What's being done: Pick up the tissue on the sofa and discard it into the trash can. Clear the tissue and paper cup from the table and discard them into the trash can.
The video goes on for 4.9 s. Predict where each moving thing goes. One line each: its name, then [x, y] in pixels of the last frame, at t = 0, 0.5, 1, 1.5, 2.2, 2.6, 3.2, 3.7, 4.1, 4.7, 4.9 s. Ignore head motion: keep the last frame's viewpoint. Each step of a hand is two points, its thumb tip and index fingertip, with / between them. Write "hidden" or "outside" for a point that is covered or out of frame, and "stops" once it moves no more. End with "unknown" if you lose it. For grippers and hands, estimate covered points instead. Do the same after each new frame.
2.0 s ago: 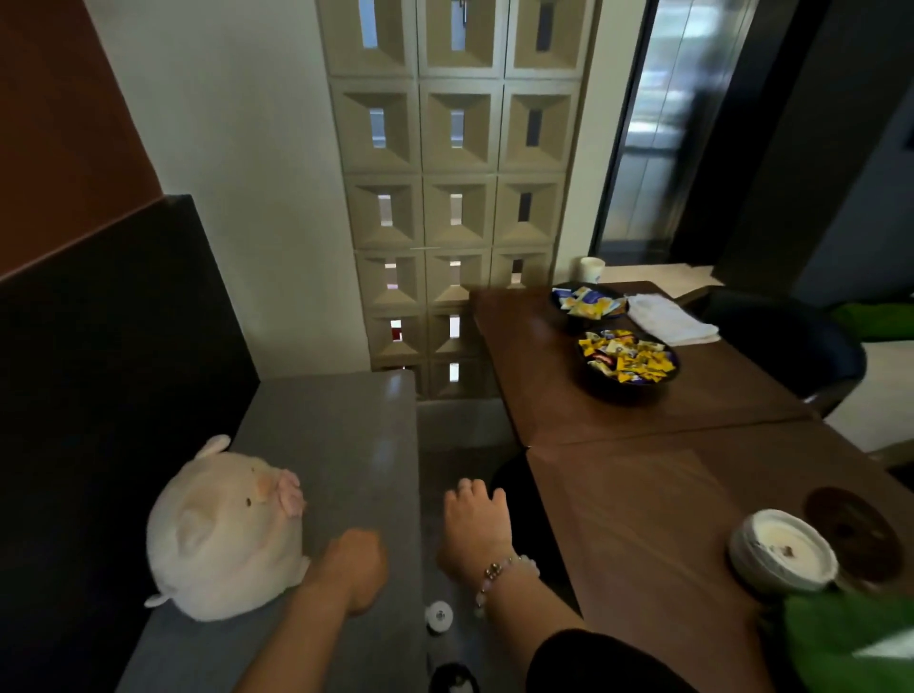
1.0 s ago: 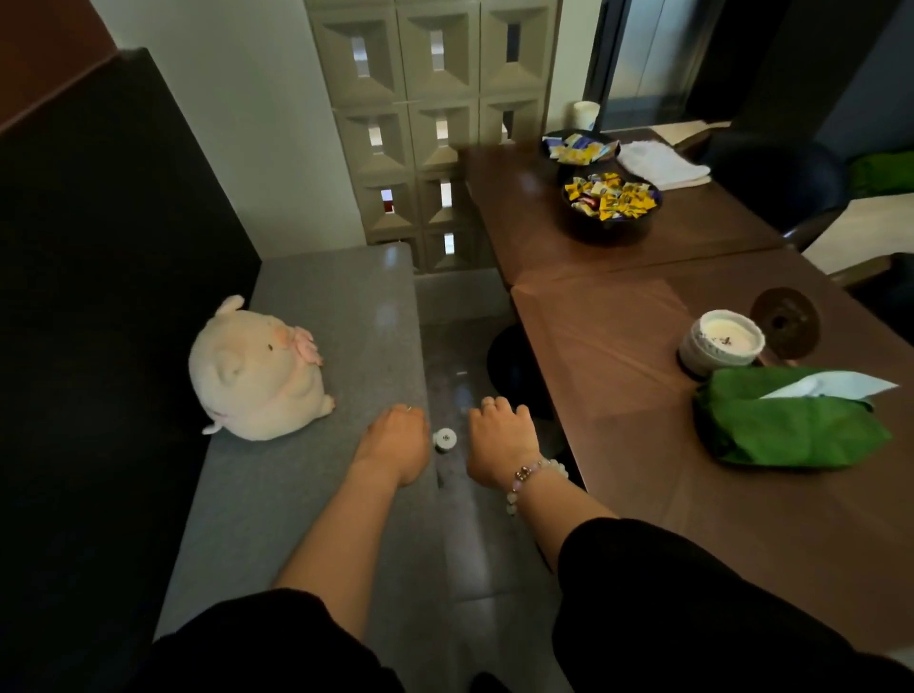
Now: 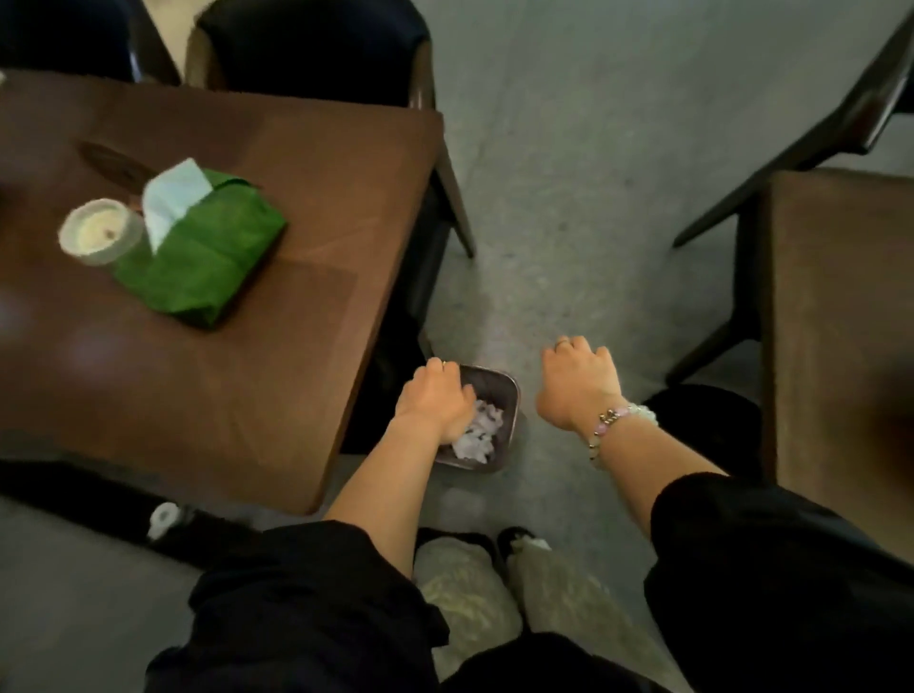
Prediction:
left hand: [468, 381]/[449, 375] [465, 417]/[466, 381] [461, 424]/[454, 401] [581, 370]/[585, 355] outside outside outside outside outside outside outside
right hand: [535, 381]/[545, 352] [605, 459]/[610, 433] [570, 457]/[578, 436] [653, 397]/[665, 373] outside outside outside outside outside outside outside

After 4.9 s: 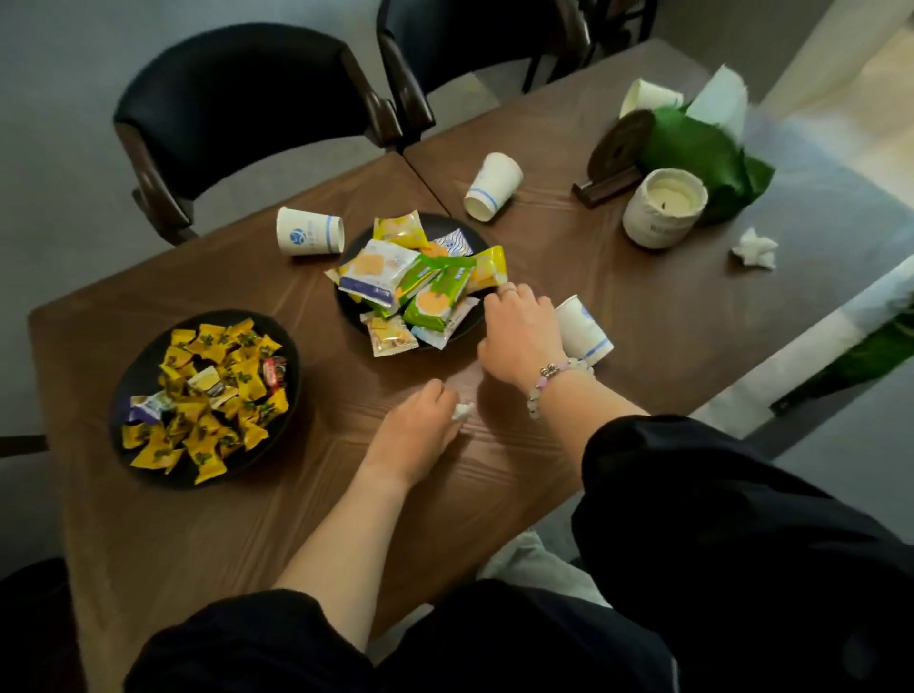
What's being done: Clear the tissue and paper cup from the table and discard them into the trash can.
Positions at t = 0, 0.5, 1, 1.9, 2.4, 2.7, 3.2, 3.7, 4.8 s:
crumpled white tissue: [461, 410] [561, 310] [588, 289] [567, 261] [408, 259] [244, 288] outside outside [67, 669]
crumpled white tissue: [756, 249] [756, 249] [742, 246] hidden hidden hidden hidden hidden [81, 626]
left hand: [468, 410]/[448, 409] [569, 299]/[538, 327] [604, 261]/[578, 277] [585, 233]/[558, 255] [418, 224]/[400, 253] [239, 256]/[232, 289] outside outside [41, 688]/[39, 683]
right hand: [483, 330]/[490, 303] [615, 300]/[625, 277] [736, 268]/[765, 225] [638, 266]/[648, 281] [445, 190]/[454, 205] [274, 216]/[294, 228] outside outside [52, 635]/[53, 628]

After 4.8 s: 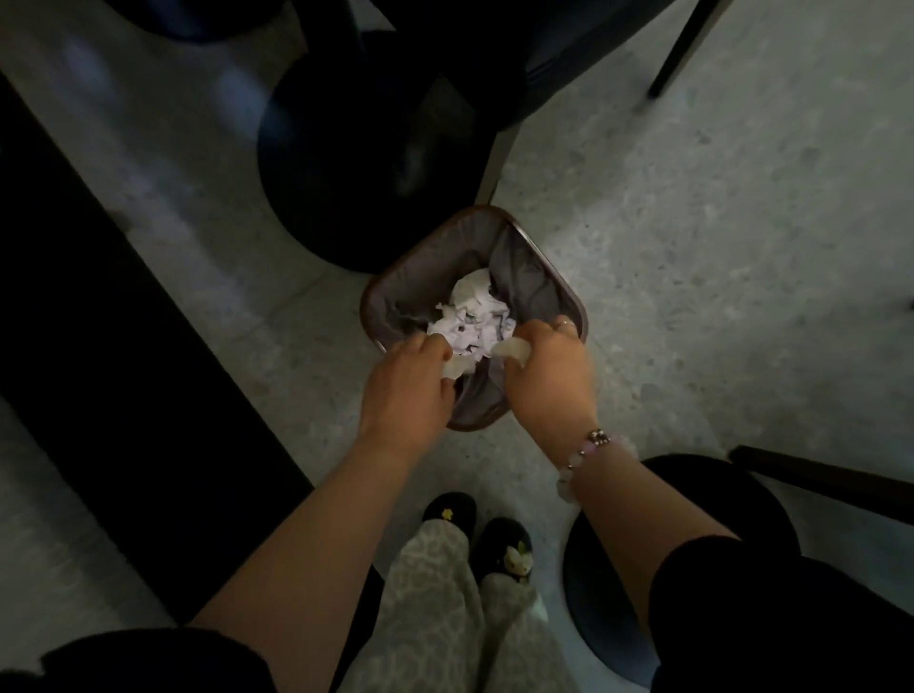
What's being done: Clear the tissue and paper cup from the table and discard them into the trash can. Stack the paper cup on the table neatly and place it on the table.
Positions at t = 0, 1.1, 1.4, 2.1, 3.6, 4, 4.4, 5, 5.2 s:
left hand: [444, 369]/[445, 351] [553, 306]/[546, 239] unknown
right hand: [518, 351]/[518, 331] [640, 272]/[659, 202] unknown

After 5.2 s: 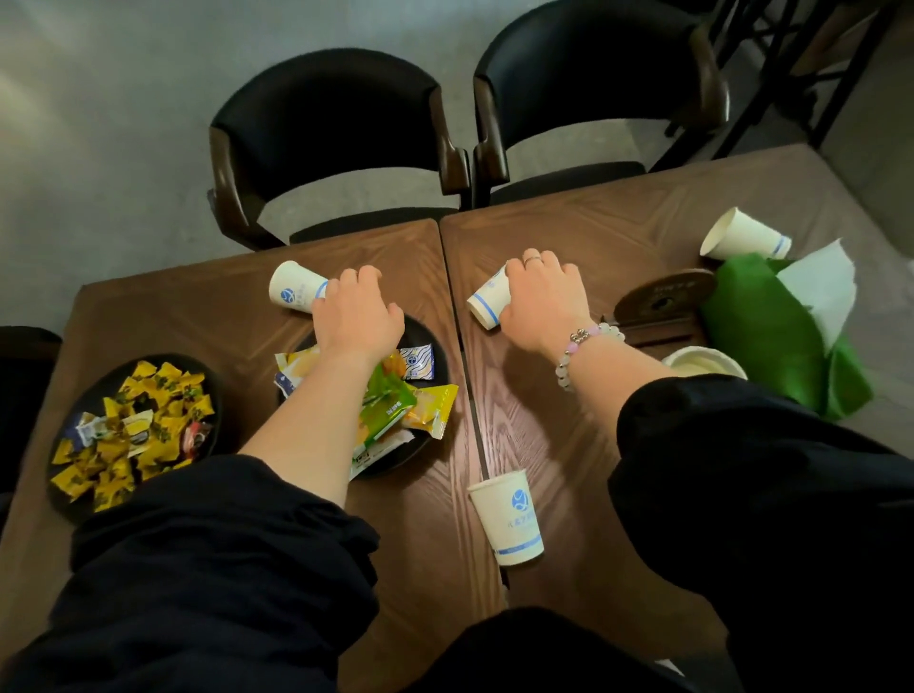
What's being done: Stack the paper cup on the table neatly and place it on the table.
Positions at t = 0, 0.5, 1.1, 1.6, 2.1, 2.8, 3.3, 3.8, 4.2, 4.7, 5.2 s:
white paper cup with blue logo: [299, 287] [299, 287] [308, 285] [337, 279] [360, 248] [465, 252] [473, 262] [479, 281] stops
white paper cup with blue logo: [490, 299] [490, 299] [495, 300] [490, 305] [488, 276] [486, 301] [497, 295] hidden hidden hidden hidden
left hand: [390, 297]/[371, 268] [301, 272]/[247, 276] [335, 279]/[280, 298] [363, 284]/[308, 286] [386, 253]/[330, 242] [492, 282]/[443, 230] [493, 279]/[456, 228] [496, 300]/[472, 258] [495, 304]/[469, 262] [496, 300]/[468, 257] [525, 271]/[517, 243]
right hand: [505, 302]/[512, 264] [507, 280]/[522, 250] [494, 269]/[536, 266] [484, 273]/[524, 269] [471, 281]/[507, 231] [459, 299]/[500, 239] [465, 295]/[503, 248] [470, 311]/[491, 277] [473, 310]/[493, 278] [485, 317]/[496, 267] [559, 292]/[563, 273]

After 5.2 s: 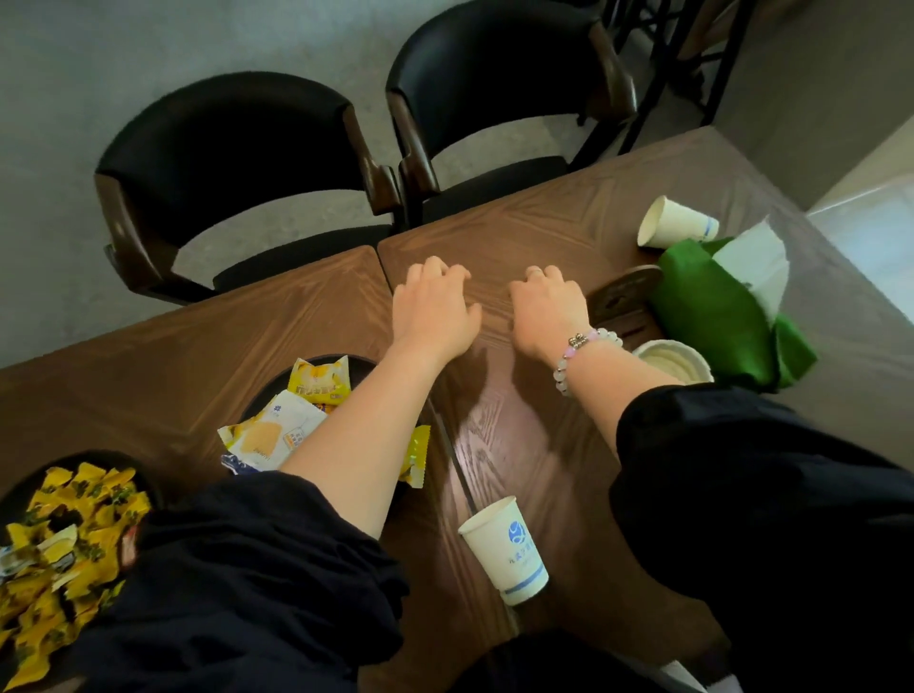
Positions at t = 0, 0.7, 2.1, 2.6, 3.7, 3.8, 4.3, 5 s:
white paper cup with blue logo: [676, 224] [676, 224] [690, 227] [584, 222] [430, 278] [431, 274] [432, 296] [469, 372]
left hand: [479, 294]/[465, 264] [560, 290]/[542, 260] [557, 262]/[535, 259] [540, 274]/[515, 266] [470, 405]/[433, 376] [470, 393]/[418, 363] [474, 330]/[402, 310] [512, 392]/[458, 378]
right hand: [517, 308]/[516, 287] [601, 250]/[600, 228] [648, 234]/[645, 205] [602, 234]/[594, 182] [426, 312]/[435, 238] [425, 307]/[430, 225] [435, 328]/[424, 268] [483, 410]/[455, 345]

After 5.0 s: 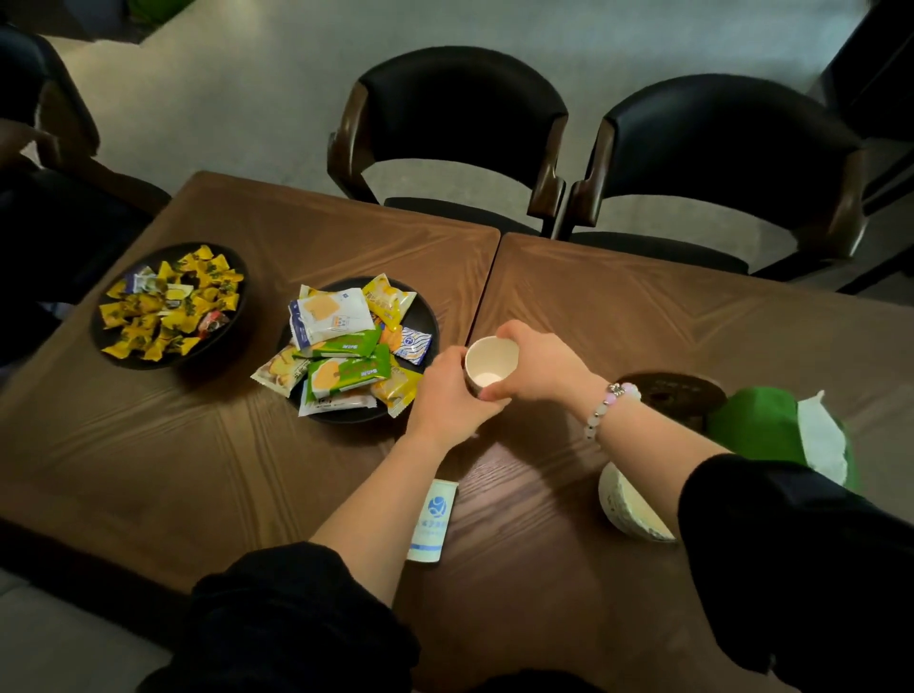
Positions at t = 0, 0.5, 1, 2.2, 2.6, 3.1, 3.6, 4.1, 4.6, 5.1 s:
white paper cup with blue logo: hidden hidden hidden hidden hidden hidden hidden [455, 387] [270, 371] [77, 314]
white paper cup with blue logo: hidden hidden hidden hidden hidden hidden hidden [477, 401] [293, 394] [91, 341]
white paper cup with blue logo: [491, 364] [490, 415] [488, 419] [513, 444] hidden hidden hidden [457, 387] [255, 372] [31, 307]
white paper cup with blue logo: [431, 520] [431, 520] [428, 541] [504, 430] [501, 434] [502, 425] [496, 427] [458, 392] [220, 377] outside
left hand: [512, 400]/[479, 361] [508, 456]/[476, 411] [474, 485]/[415, 433] [520, 456]/[494, 376] [515, 454]/[494, 380] [515, 448]/[488, 378] [515, 452]/[488, 381] [481, 412]/[434, 337] [300, 408]/[219, 326] [80, 341]/[17, 268]
right hand: [478, 396]/[496, 336] [485, 446]/[501, 385] [471, 448]/[496, 384] [481, 456]/[494, 405] [495, 467]/[497, 403] [503, 458]/[498, 391] [499, 461]/[499, 398] [459, 413]/[463, 354] [260, 396]/[250, 321] outside/[31, 269]

